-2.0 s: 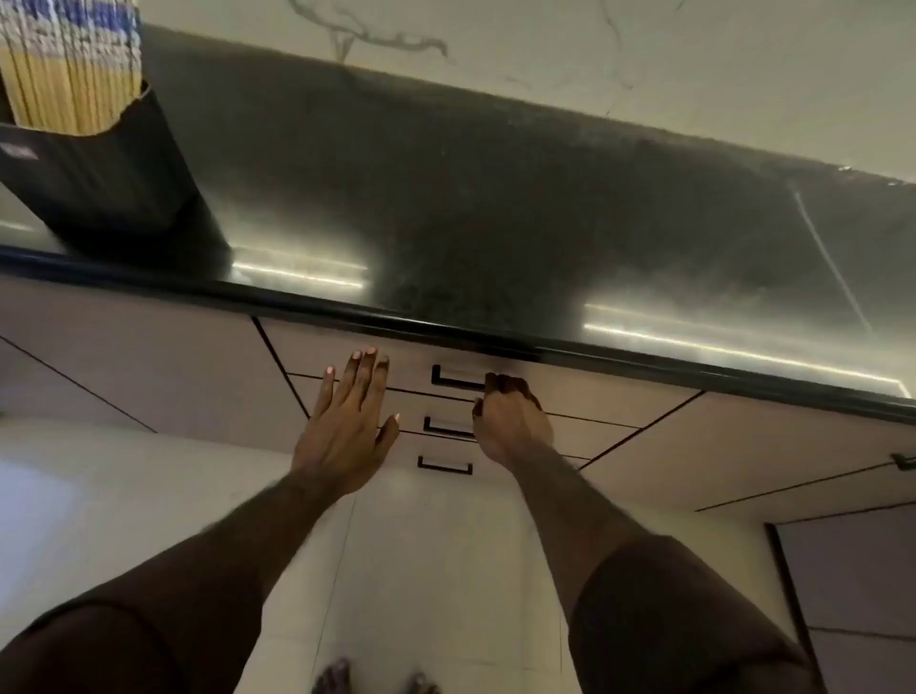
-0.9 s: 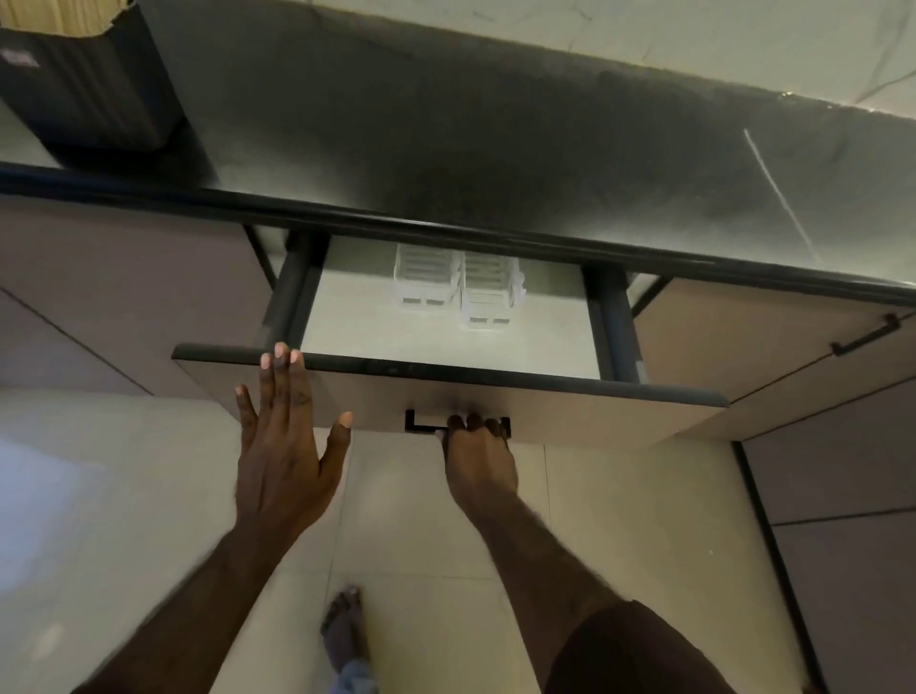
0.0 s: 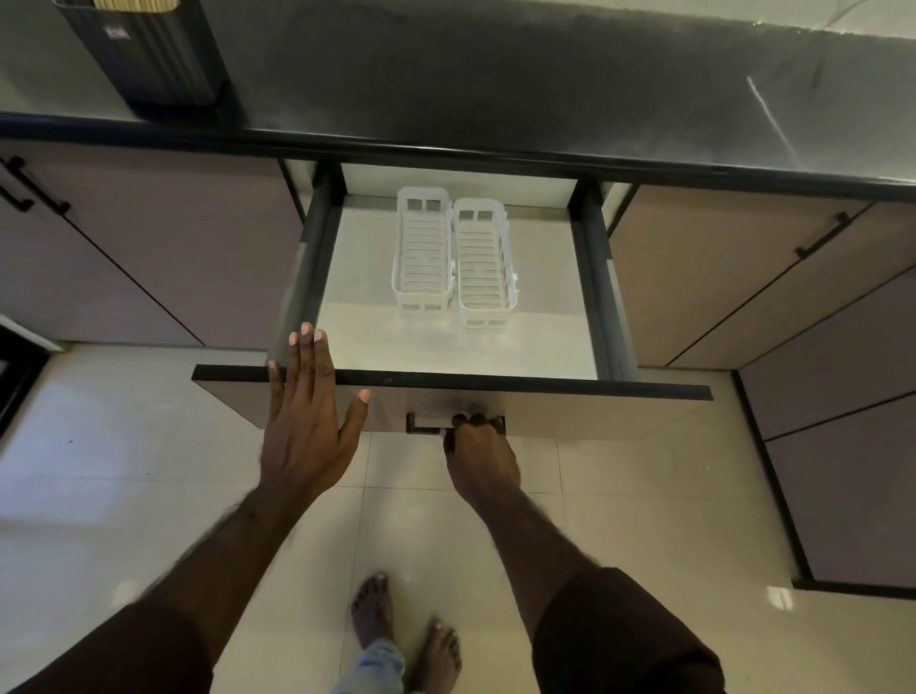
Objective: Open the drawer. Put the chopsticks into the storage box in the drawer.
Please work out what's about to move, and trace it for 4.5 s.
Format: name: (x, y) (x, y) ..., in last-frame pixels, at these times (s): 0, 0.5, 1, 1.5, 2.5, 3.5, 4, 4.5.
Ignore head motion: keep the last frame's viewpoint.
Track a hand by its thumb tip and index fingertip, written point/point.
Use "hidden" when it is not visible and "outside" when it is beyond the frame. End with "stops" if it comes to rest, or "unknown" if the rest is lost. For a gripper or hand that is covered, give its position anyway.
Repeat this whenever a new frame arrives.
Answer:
top kitchen drawer with black handle: (455, 308) (488, 296) stops
bunch of blue-patterned wooden chopsticks: (444, 429) (419, 275) (43, 63) hidden hidden hidden hidden (326, 154)
left hand: (365, 391)/(319, 334) (330, 328)/(270, 255) outside outside outside outside outside (325, 93)/(333, 89)
right hand: (445, 438)/(454, 423) (378, 308)/(388, 317) (40, 18)/(86, 44) outside outside outside (62, 50)/(77, 66) (327, 234)/(322, 236)

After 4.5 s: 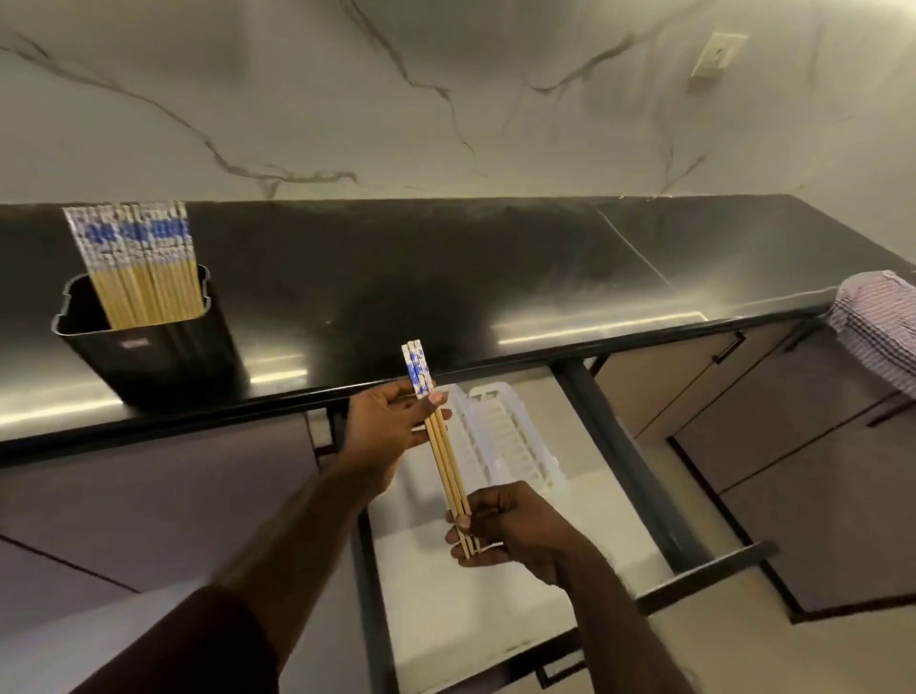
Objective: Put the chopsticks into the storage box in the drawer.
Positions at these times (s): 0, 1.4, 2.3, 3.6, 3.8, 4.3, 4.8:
bunch of blue-patterned wooden chopsticks: (442, 448) (448, 455) (438, 457) hidden hidden (440, 467) (440, 467)
left hand: (438, 397)/(437, 386) (451, 465)/(450, 438) (460, 476)/(454, 460) (151, 259)/(152, 221) (79, 250)/(77, 215) (74, 234)/(52, 212) (80, 234)/(64, 215)
right hand: (463, 528)/(451, 527) (458, 495)/(460, 499) (453, 493)/(458, 481) (168, 257)/(168, 247) (104, 258)/(99, 243) (90, 276)/(94, 258) (89, 279)/(98, 263)

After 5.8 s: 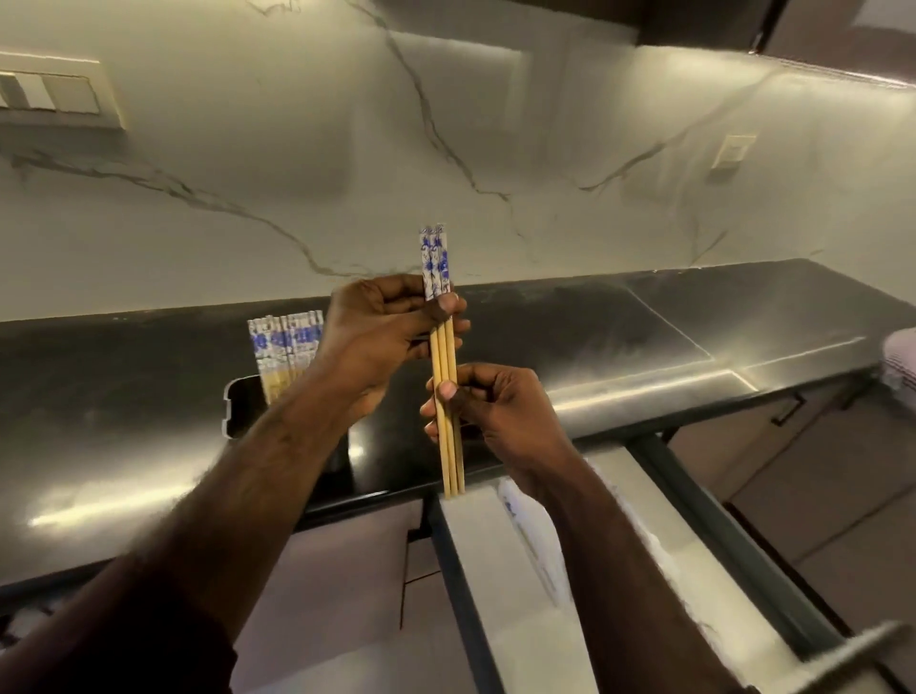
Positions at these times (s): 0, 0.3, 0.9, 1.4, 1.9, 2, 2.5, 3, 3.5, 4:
bunch of blue-patterned wooden chopsticks: (444, 361) (612, 446) (607, 532) (564, 542) (539, 547) (539, 549) (538, 543) (544, 537) stops
left hand: (451, 305)/(450, 293) (649, 395)/(633, 377) (618, 492)/(610, 487) (559, 507)/(557, 509) (547, 506)/(529, 486) (546, 505)/(530, 485) (539, 500)/(527, 489) (562, 500)/(553, 486) (616, 470)/(597, 446) (457, 470)/(435, 437)
right hand: (445, 387)/(431, 389) (629, 473)/(613, 480) (631, 533)/(618, 542) (573, 536)/(573, 543) (550, 526)/(553, 528) (549, 530)/(548, 533) (550, 532)/(547, 533) (575, 500)/(575, 498) (639, 479)/(633, 468) (496, 493)/(485, 468)

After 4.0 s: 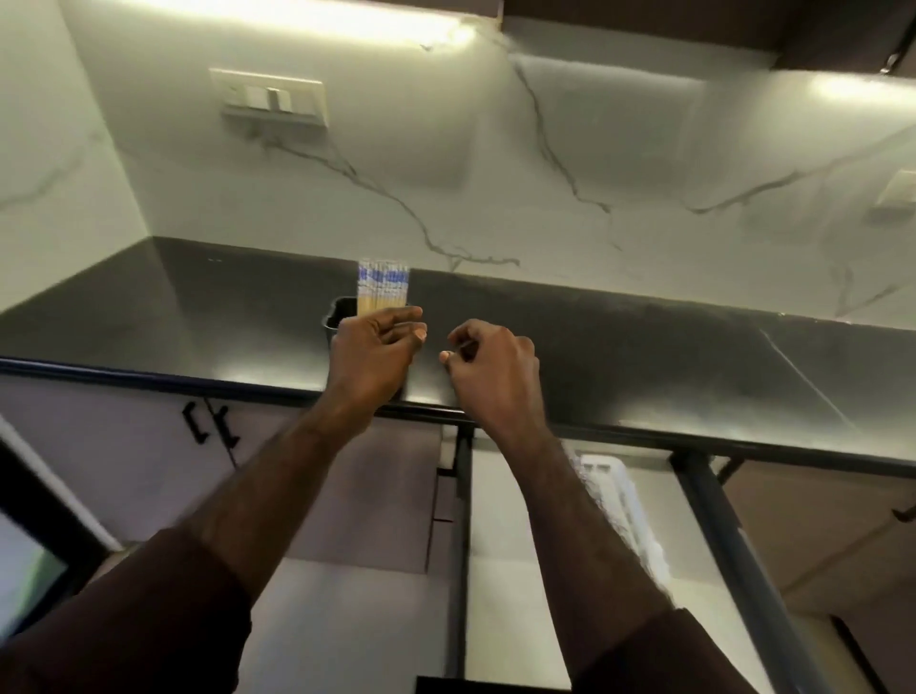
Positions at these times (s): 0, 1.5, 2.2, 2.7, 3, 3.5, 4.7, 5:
bunch of blue-patterned wooden chopsticks: hidden (360, 294) (354, 273) (334, 217) (310, 221) (358, 320) (625, 504) (605, 528)
left hand: (425, 330)/(420, 311) (362, 277)/(362, 269) (359, 246)/(362, 236) (342, 180)/(347, 171) (322, 183)/(328, 173) (368, 272)/(385, 261) (622, 481)/(623, 477) (600, 506)/(599, 503)
right hand: (444, 350)/(445, 338) (365, 281)/(371, 272) (353, 276)/(358, 277) (336, 250)/(335, 251) (316, 256)/(318, 258) (365, 355)/(370, 357) (623, 514)/(615, 517) (606, 533)/(600, 539)

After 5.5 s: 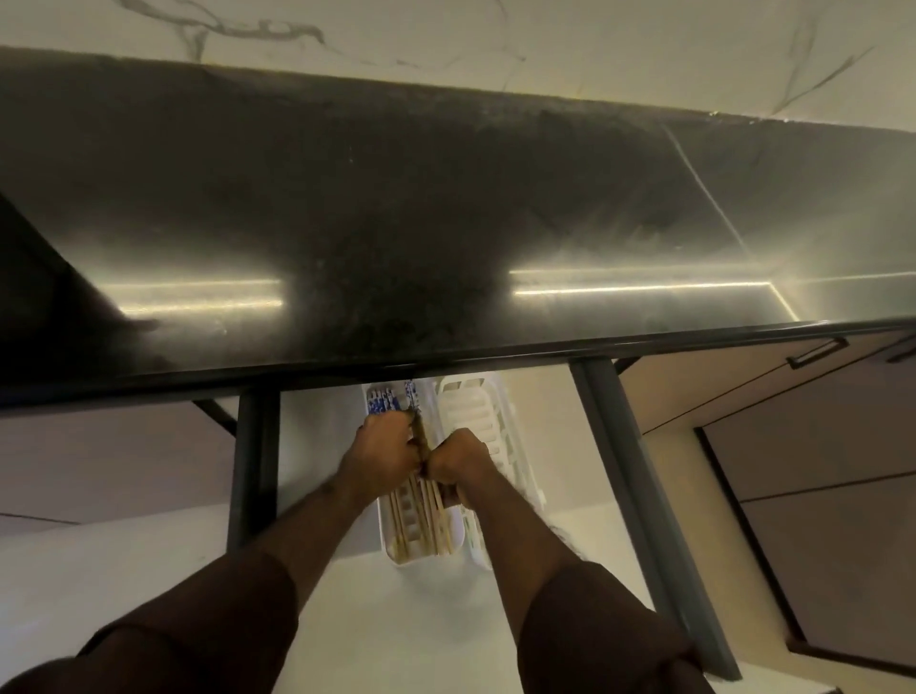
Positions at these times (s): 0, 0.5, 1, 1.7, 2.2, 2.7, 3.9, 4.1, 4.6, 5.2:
left hand: (419, 436)/(419, 433) (423, 411)/(402, 394) (424, 417)/(405, 385) (406, 428)/(404, 408) (422, 458)/(423, 427) (417, 513)/(429, 452) outside outside outside outside
right hand: (414, 472)/(430, 465) (417, 455)/(418, 455) (414, 458)/(413, 465) (411, 473)/(418, 468) (429, 455)/(426, 453) (436, 505)/(439, 479) outside outside outside outside

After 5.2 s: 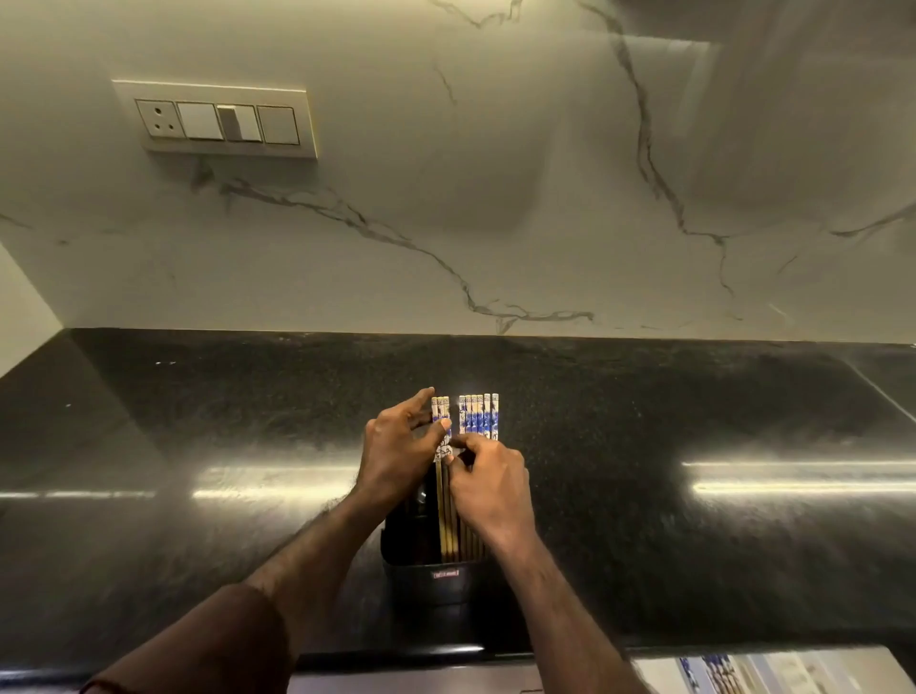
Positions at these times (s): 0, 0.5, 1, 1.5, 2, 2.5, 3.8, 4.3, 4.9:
bunch of blue-patterned wooden chopsticks: (445, 475) (428, 469) (412, 405) (357, 558) outside outside outside outside outside
left hand: (447, 423)/(427, 384) (445, 415)/(439, 398) (417, 316)/(412, 292) (357, 450)/(367, 405) outside unknown
right hand: (452, 449)/(452, 428) (432, 447)/(431, 434) (409, 456)/(402, 438) (360, 616)/(357, 578) outside outside outside outside outside

